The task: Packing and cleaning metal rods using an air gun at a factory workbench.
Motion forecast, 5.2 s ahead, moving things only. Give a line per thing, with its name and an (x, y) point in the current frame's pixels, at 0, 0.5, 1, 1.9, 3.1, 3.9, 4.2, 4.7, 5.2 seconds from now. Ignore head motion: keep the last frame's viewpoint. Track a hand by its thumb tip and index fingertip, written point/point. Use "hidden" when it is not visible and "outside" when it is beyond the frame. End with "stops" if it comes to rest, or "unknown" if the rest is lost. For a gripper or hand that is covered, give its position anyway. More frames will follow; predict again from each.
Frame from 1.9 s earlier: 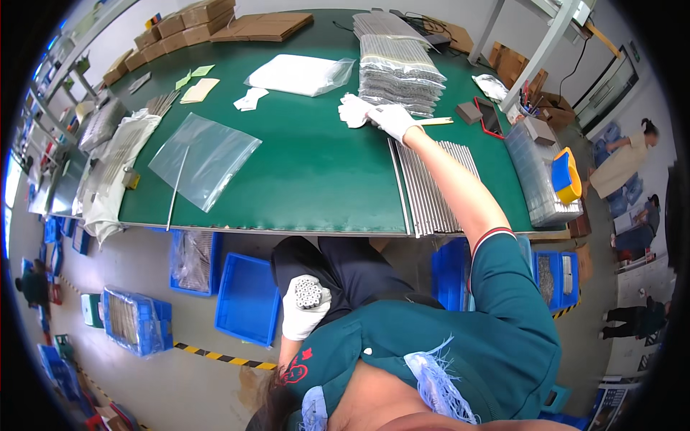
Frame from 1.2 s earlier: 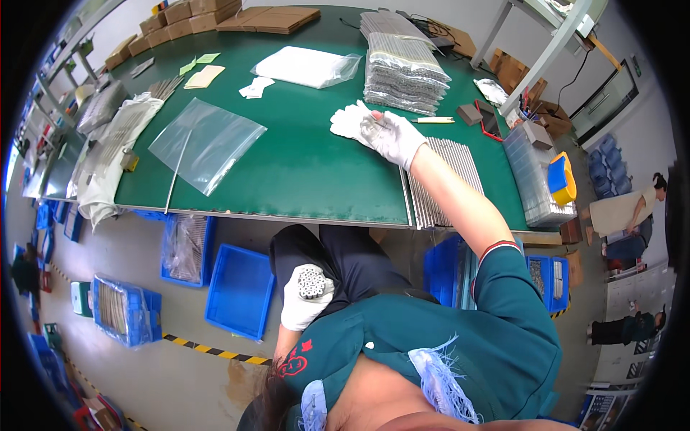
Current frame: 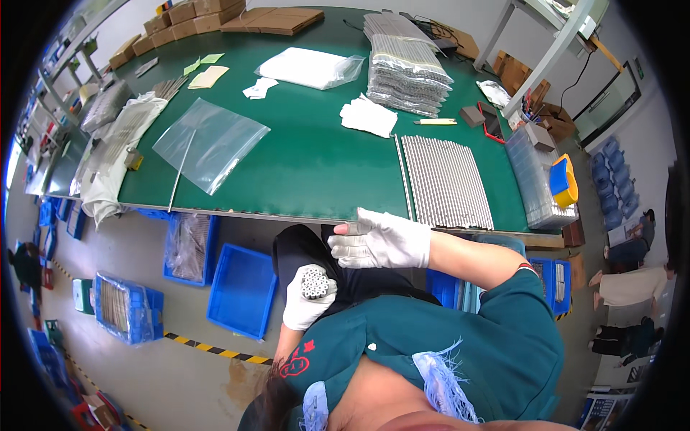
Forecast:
spare white gloves: (369, 116) (369, 116) (369, 116) (369, 116) (369, 116) (369, 116) (369, 106) (350, 111) (354, 119)
row of metal rods: (444, 181) (440, 184) (441, 188) (444, 184) (462, 183) stops
right hand: (360, 205)/(339, 226) (407, 182)/(405, 155) (435, 174)/(435, 145) (424, 178)/(418, 148) (398, 153)/(381, 162) (406, 122)/(386, 129) (397, 103)/(380, 105) (385, 108)/(365, 111) (379, 151)/(355, 160)

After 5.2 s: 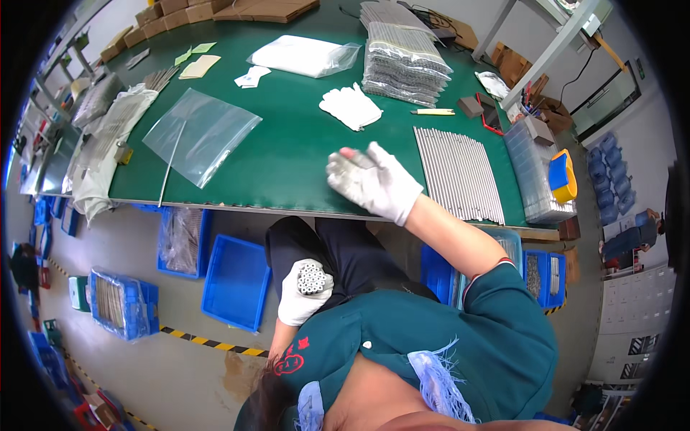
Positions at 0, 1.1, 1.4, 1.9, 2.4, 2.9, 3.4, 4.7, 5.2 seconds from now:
bundle of metal rods: (312, 279) (338, 272) (346, 270) (328, 286) (349, 251) (353, 260) (353, 261) (354, 250) (353, 250)
red air gun: hidden hidden hidden hidden (478, 321) (478, 321) (478, 321) (548, 274) (439, 279)
left hand: (331, 282)/(317, 266) (350, 273)/(338, 243) (358, 271)/(349, 254) (346, 289)/(336, 271) (364, 259)/(356, 244) (379, 259)/(377, 254) (377, 262)/(378, 252) (361, 260)/(361, 240) (359, 258)/(358, 240)
right hand: (374, 141)/(349, 150) (307, 306)/(289, 284) (325, 249)/(306, 217) (360, 124)/(361, 111) (441, 277)/(431, 280) (433, 297)/(428, 304) (440, 346)/(442, 352) (544, 273)/(533, 282) (438, 286)/(439, 264)

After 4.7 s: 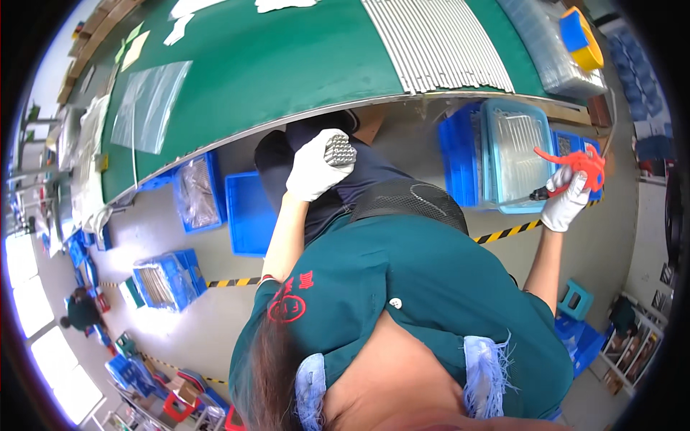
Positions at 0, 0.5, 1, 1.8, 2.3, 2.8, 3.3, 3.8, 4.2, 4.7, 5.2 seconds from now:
red air gun: (583, 165) (436, 169) (438, 147) (441, 151) (437, 159) (442, 155) (439, 159) (441, 150) (440, 147) (436, 151) (443, 160)
right hand: (578, 163)/(566, 173) (436, 179)/(439, 149) (434, 169)/(431, 151) (437, 169)/(432, 152) (436, 170)/(431, 157) (438, 172)/(434, 161) (438, 170)/(434, 160) (437, 168)/(431, 155) (436, 165)/(431, 154) (434, 165)/(429, 151) (440, 173)/(432, 156)

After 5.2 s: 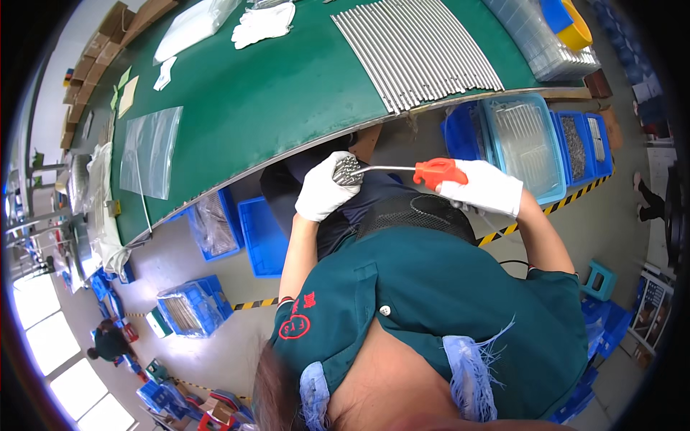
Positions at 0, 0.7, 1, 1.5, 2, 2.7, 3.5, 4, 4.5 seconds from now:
red air gun: (439, 172) (441, 170) (436, 168) (430, 166) (495, 168) (512, 201) (517, 205) stops
left hand: (358, 178)/(352, 159) (354, 168)/(344, 151) (354, 167)/(344, 151) (355, 166)/(345, 151) (354, 161)/(347, 148) (356, 161)/(352, 149) (362, 158)/(356, 148) stops
right hand: (437, 187)/(429, 168) (438, 186)/(434, 170) (432, 184)/(428, 171) (429, 181)/(426, 169) (485, 179)/(482, 174) (504, 202)/(513, 195) (472, 219)/(475, 217) (450, 198)/(449, 198) (450, 197)/(449, 196)

